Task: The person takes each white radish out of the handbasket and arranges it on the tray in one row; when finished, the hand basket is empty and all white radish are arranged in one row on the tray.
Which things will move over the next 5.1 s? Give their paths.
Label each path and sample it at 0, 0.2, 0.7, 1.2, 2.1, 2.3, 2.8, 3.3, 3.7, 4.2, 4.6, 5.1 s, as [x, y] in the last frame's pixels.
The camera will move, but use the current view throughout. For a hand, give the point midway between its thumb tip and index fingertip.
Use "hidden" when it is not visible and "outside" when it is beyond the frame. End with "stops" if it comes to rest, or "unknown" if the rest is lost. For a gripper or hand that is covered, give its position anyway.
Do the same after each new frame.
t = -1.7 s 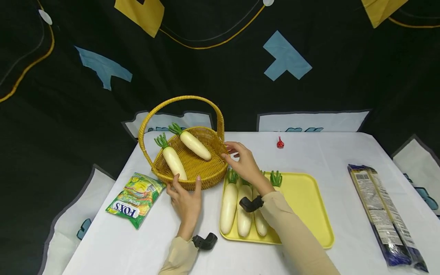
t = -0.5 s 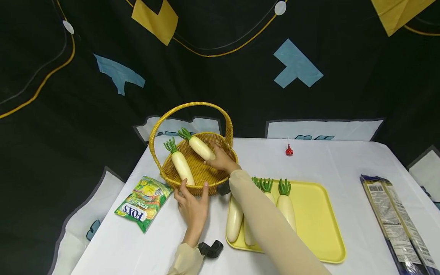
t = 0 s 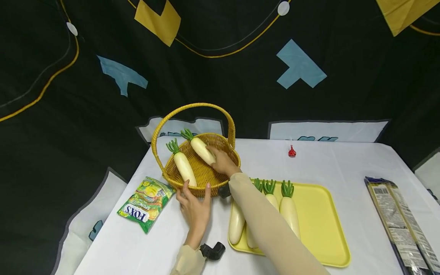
white radish with green top: [202, 150] [201, 150] [203, 152] [208, 153] [289, 190] [302, 201] [310, 219] [306, 222] stops
right hand: [204, 155] [201, 155] [204, 155] [212, 157] [295, 197] [308, 210] [311, 225] [304, 227] [304, 227] [295, 211] [265, 187] [209, 159]

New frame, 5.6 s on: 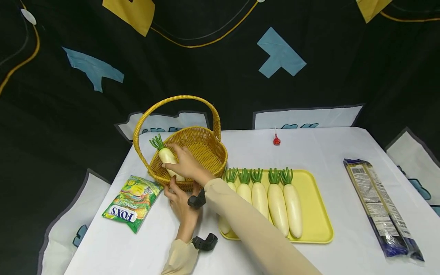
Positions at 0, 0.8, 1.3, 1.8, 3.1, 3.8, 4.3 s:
white radish with green top: [170, 162] [169, 162] [172, 161] [179, 159] [274, 173] [309, 194] [310, 204]
right hand: [162, 154] [159, 164] [165, 162] [171, 155] [272, 167] [304, 187] [302, 195]

